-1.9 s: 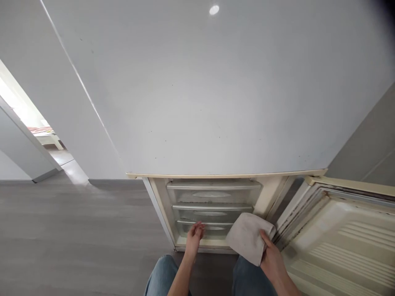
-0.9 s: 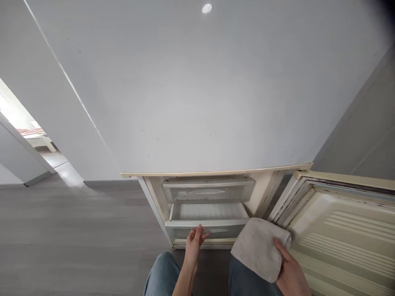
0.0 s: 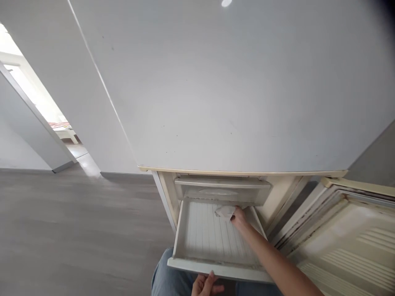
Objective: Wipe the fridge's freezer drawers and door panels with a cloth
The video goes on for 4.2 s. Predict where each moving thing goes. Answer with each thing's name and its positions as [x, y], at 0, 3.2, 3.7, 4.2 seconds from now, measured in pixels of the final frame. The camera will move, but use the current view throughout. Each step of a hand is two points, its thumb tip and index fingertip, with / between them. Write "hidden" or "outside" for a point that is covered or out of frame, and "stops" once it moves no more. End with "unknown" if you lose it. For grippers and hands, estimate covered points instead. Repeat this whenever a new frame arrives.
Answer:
light grey cleaning cloth: [226, 213] [184, 248] [226, 220] [243, 216]
right hand: [232, 200]/[231, 201] [183, 249]/[186, 260] [226, 219]/[226, 223] [244, 212]/[242, 216]

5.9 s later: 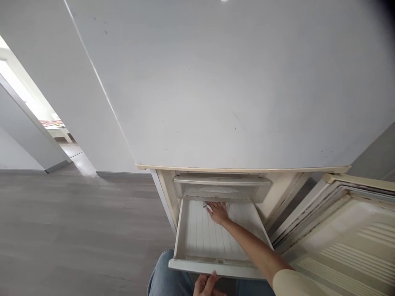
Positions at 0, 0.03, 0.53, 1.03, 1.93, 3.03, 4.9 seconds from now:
light grey cleaning cloth: [213, 206] [216, 206] [232, 212] [198, 219] [237, 219] [214, 219] [187, 250]
right hand: [208, 206]/[207, 202] [211, 206]/[211, 202] [216, 210]/[222, 203] [189, 232]/[189, 217] [231, 229]/[229, 217] [212, 235]/[205, 225] [188, 256]/[189, 268]

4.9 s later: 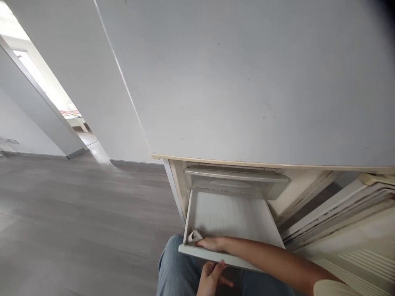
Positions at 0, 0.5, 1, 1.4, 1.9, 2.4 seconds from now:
light grey cleaning cloth: [195, 238] [226, 243] [265, 243] [298, 243] [236, 252] [194, 230]
left hand: [222, 258]/[227, 267] [223, 258]/[227, 266] [224, 256]/[228, 265] [226, 258]/[229, 261] [225, 273]/[228, 263] [225, 269]/[223, 265]
right hand: [196, 243]/[197, 254] [226, 244]/[230, 255] [268, 236]/[273, 243] [306, 244]/[296, 243] [237, 258]/[236, 240] [207, 223]/[200, 221]

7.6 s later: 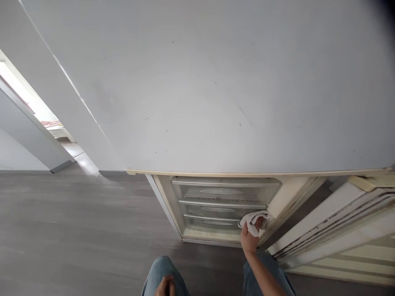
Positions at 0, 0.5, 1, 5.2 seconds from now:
light grey cleaning cloth: [255, 221] [226, 228] [230, 239] [193, 220]
white freezer drawer with translucent front: [216, 224] [216, 224] [210, 224] [222, 248]
right hand: [236, 226]/[238, 211] [223, 226]/[215, 223] [240, 232]/[234, 234] [197, 225]/[193, 217]

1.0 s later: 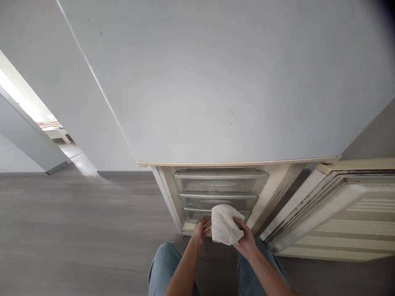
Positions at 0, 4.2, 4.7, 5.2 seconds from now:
light grey cleaning cloth: [226, 224] [192, 213] [196, 213] [214, 213]
white freezer drawer with translucent front: [209, 215] [219, 234] [219, 234] [214, 229]
left hand: [206, 219]/[206, 218] [206, 246]/[208, 253] [207, 245]/[209, 248] [206, 244]/[208, 248]
right hand: [234, 218]/[230, 221] [196, 218]/[192, 211] [198, 216]/[195, 209] [224, 217]/[214, 214]

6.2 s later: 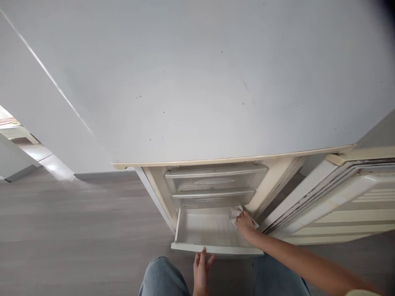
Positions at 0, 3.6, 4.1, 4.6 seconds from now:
light grey cleaning cloth: [239, 215] [190, 217] [203, 220] hidden
left hand: [204, 248]/[204, 249] [171, 260]/[174, 246] [170, 258]/[174, 245] [172, 252]/[175, 244]
right hand: [235, 222]/[235, 224] [188, 228]/[186, 224] [214, 226]/[206, 219] unknown

